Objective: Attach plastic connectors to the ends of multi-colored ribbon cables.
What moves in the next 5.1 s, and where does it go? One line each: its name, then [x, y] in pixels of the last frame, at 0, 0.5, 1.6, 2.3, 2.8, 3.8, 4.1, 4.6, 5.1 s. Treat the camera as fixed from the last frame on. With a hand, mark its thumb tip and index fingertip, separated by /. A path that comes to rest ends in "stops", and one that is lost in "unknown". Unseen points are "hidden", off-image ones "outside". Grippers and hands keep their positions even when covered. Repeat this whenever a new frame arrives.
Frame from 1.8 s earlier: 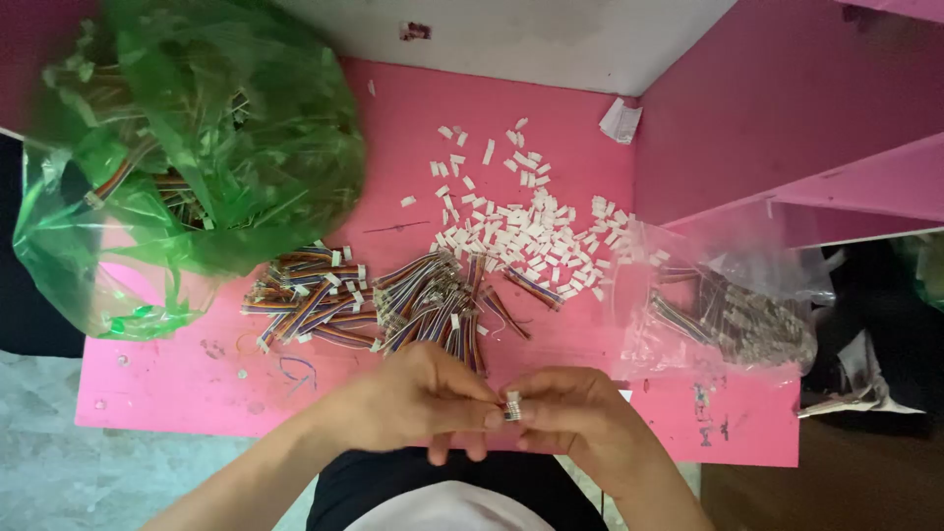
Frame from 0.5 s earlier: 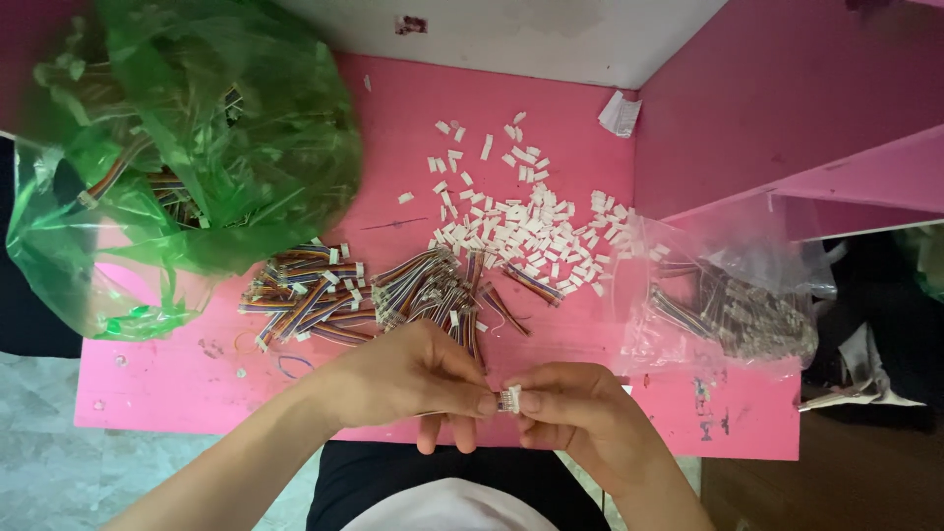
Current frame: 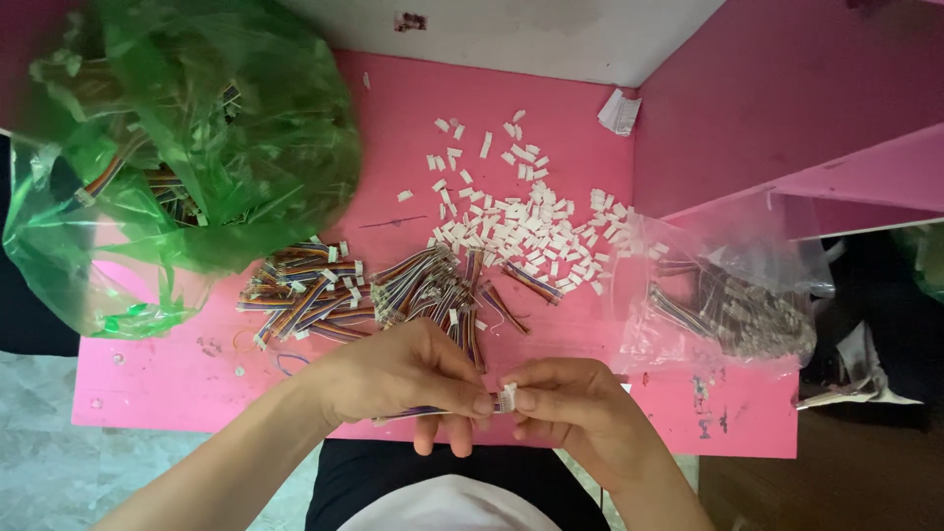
multi-colored ribbon cable: [435, 410] [436, 410] [472, 373] [478, 377] [467, 366] [431, 352] hidden hidden hidden
white plastic connector: [509, 397] [509, 398] [500, 373] [502, 368] [491, 368] [452, 349] hidden hidden hidden
pile of ribbon cables with bare terminals: [429, 295] [429, 295] [429, 295] [429, 295] [429, 295] [429, 295] [429, 295] [429, 295] [458, 299]
left hand: [481, 404]/[476, 426] [486, 402]/[478, 425] [480, 389]/[465, 396] [473, 364]/[457, 371] [462, 376]/[462, 389] [432, 357]/[421, 361] [302, 283]/[297, 278] [348, 300]/[343, 282] [449, 344]/[423, 306]
right hand: [530, 396]/[513, 382] [531, 397]/[514, 387] [507, 383]/[504, 373] [512, 378]/[502, 365] [496, 381]/[489, 369] [464, 351]/[455, 343] [507, 219]/[562, 164] [508, 197]/[513, 194] [517, 181]/[526, 182]

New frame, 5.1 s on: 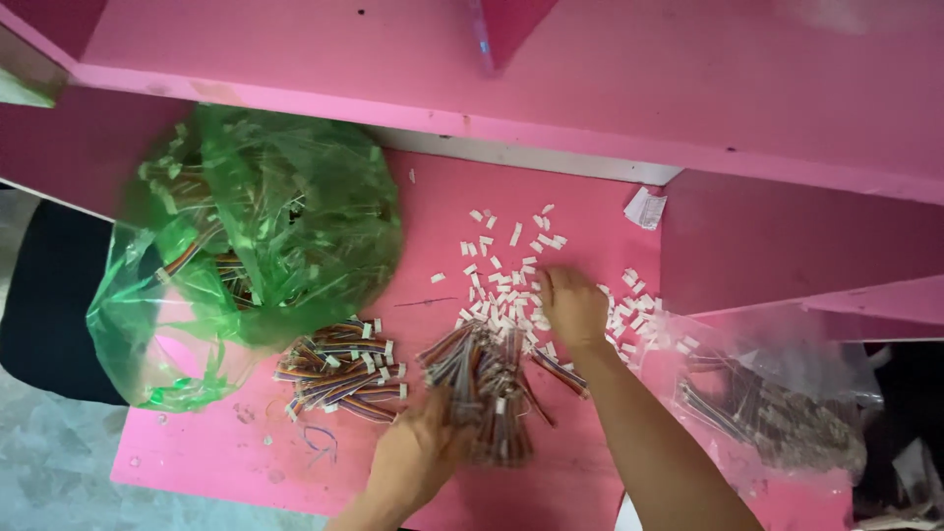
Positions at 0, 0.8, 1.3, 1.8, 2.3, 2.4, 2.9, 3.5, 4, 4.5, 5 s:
pile of ribbon cables with bare terminals: [476, 395] [507, 409] [502, 439] [464, 455] stops
handful of white connectors: hidden [615, 298] [598, 349] [577, 398] [553, 453] [546, 451] [532, 444] hidden hidden [541, 458] [532, 479]
multi-colored ribbon cable: hidden hidden hidden [452, 356] [450, 359] [451, 357] [525, 365] [502, 369] [484, 462] [477, 444] [482, 438]
left hand: [465, 432]/[444, 390] [480, 404]/[453, 359] [493, 451]/[480, 413] [428, 366]/[425, 344] [440, 368]/[437, 364] [446, 367]/[450, 369] [498, 433]/[500, 435] [502, 401]/[509, 407] [508, 435]/[522, 444] [482, 430]/[499, 440] [485, 436]/[502, 447]
right hand: [541, 272]/[549, 272] [636, 277]/[629, 257] [608, 301]/[595, 291] [572, 406]/[572, 412] [550, 400]/[526, 393] [543, 387]/[521, 393] [530, 380]/[510, 381] [502, 420]/[499, 428] [526, 398]/[506, 403] [549, 406]/[520, 403] [521, 421]/[504, 414]

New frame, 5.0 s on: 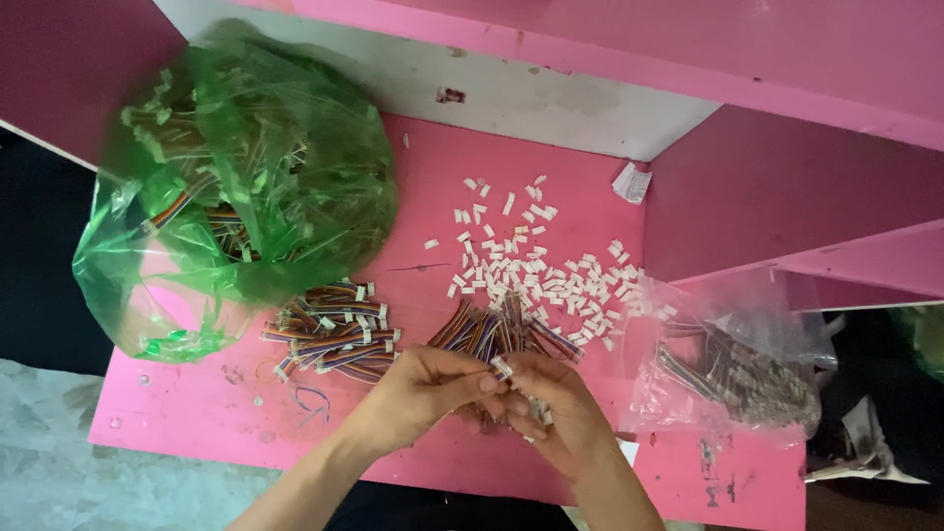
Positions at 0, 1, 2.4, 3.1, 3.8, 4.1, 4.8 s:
handful of white connectors: [538, 410] [542, 411] [543, 370] [537, 367] [539, 362] [544, 365] [545, 366]
multi-colored ribbon cable: [482, 386] [489, 393] [484, 369] [477, 367] [481, 369] [472, 374] [486, 375]
left hand: [487, 382]/[503, 393] [493, 390]/[507, 401] [489, 376]/[475, 396] [484, 367]/[477, 386] stops

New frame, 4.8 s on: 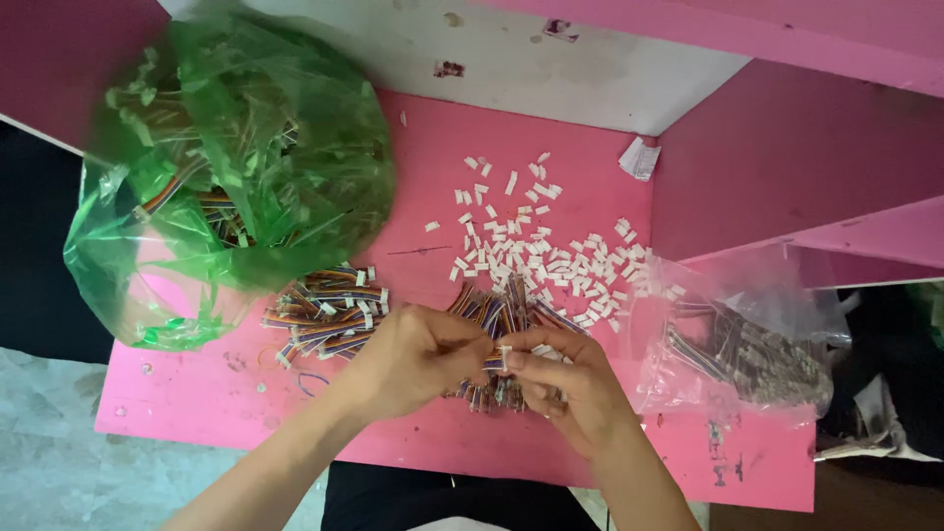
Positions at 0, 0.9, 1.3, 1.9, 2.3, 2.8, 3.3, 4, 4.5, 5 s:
handful of white connectors: [547, 354] [538, 362] [531, 363] [536, 358] [538, 357] [543, 356] [535, 361] [528, 364] [524, 374] [525, 371]
multi-colored ribbon cable: [487, 364] [459, 376] [474, 368] [473, 352] [465, 357] [474, 356] [480, 361] [478, 365] [471, 368] [459, 360]
white plastic connector: [506, 357] [494, 366] [490, 364] [501, 353] [500, 356] [503, 352] [494, 357] [492, 359] [487, 367] [487, 365]
left hand: [482, 351]/[479, 371] [469, 361]/[466, 374] [474, 360]/[465, 363] [465, 349]/[461, 343] [470, 364]/[466, 354] [473, 352]/[471, 345] [470, 364]/[467, 353] [477, 363]/[475, 353] [467, 368]/[465, 363] [474, 371]/[469, 341]
right hand: [518, 361]/[507, 348] [506, 369]/[496, 357] [500, 371]/[492, 356] [510, 355]/[499, 345] [509, 360]/[500, 350] [511, 354]/[503, 340] [502, 363]/[495, 350] [498, 363]/[492, 356] stops

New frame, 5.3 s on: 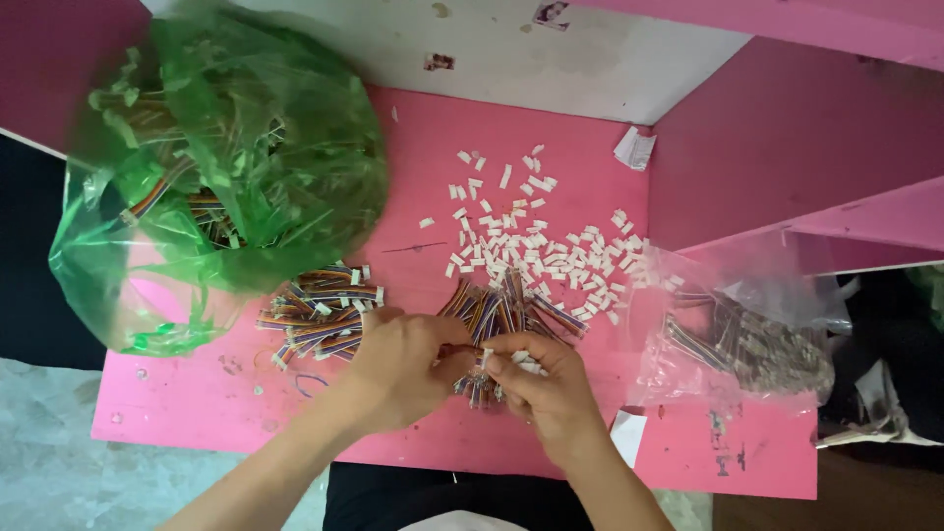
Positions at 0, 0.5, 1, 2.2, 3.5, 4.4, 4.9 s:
handful of white connectors: [528, 363] hidden hidden [530, 405] hidden [558, 407] [565, 410]
multi-colored ribbon cable: [460, 351] [356, 300] hidden hidden hidden hidden hidden
white plastic connector: [487, 358] [382, 294] hidden hidden hidden hidden hidden
multi-colored ribbon cable: hidden hidden [487, 357] [496, 365] [482, 412] [492, 377] [489, 373]
left hand: [470, 361]/[451, 366] [381, 298]/[379, 295] [485, 360]/[452, 362] [496, 338]/[514, 345] [516, 376]/[529, 389] [498, 368]/[515, 379] [504, 375]/[516, 387]
right hand: [495, 362]/[489, 353] [549, 328]/[543, 329] [507, 359]/[508, 384] [499, 411]/[498, 410] [522, 348]/[506, 355] [530, 370]/[514, 352] [533, 378]/[511, 356]

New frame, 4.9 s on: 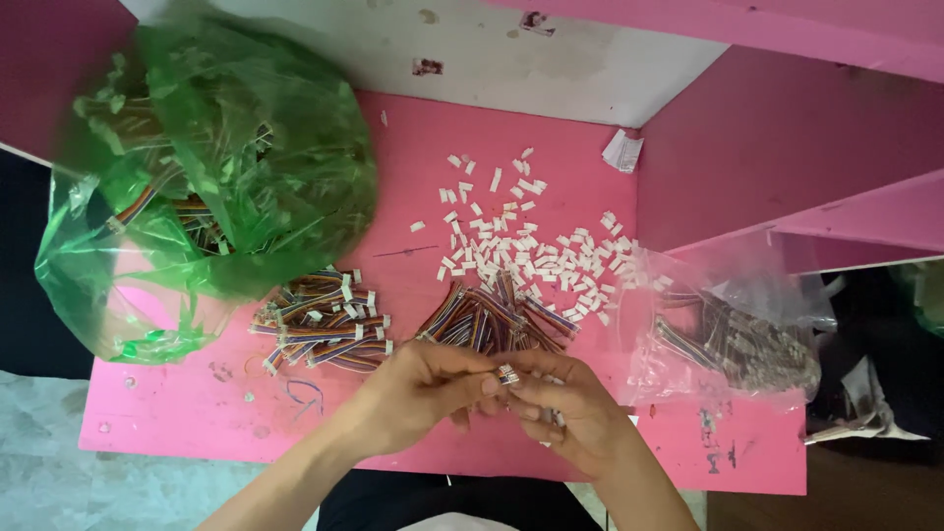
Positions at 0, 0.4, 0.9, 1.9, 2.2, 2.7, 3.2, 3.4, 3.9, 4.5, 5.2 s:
handful of white connectors: [552, 417] [559, 416] [548, 387] [545, 414] hidden hidden hidden hidden [520, 408] [553, 415] [550, 401]
multi-colored ribbon cable: [475, 382] [451, 405] [441, 401] [473, 394] [480, 372] [480, 369] [476, 374] [445, 410] [451, 410] [434, 402] [438, 401]
white plastic connector: [507, 375] [503, 389] [497, 389] [497, 386] [495, 364] [497, 357] [499, 359] [495, 359] [495, 366] [502, 378] [497, 385]
left hand: [489, 385]/[501, 396] [479, 397]/[482, 413] [475, 393]/[475, 412] [479, 397]/[478, 408] [481, 374]/[488, 383] [481, 374]/[488, 378] [486, 378]/[497, 383] [482, 373]/[498, 378] [481, 382]/[498, 386] [478, 393]/[481, 405] [478, 390]/[477, 407]
right hand: [519, 386]/[498, 364] [523, 387]/[506, 376] [515, 391]/[501, 381] [513, 381]/[497, 362] [514, 366]/[501, 374] [520, 361]/[505, 367] [516, 361]/[505, 359] [515, 365]/[500, 361] [512, 370]/[497, 374] [520, 381]/[505, 366] [518, 390]/[505, 372]

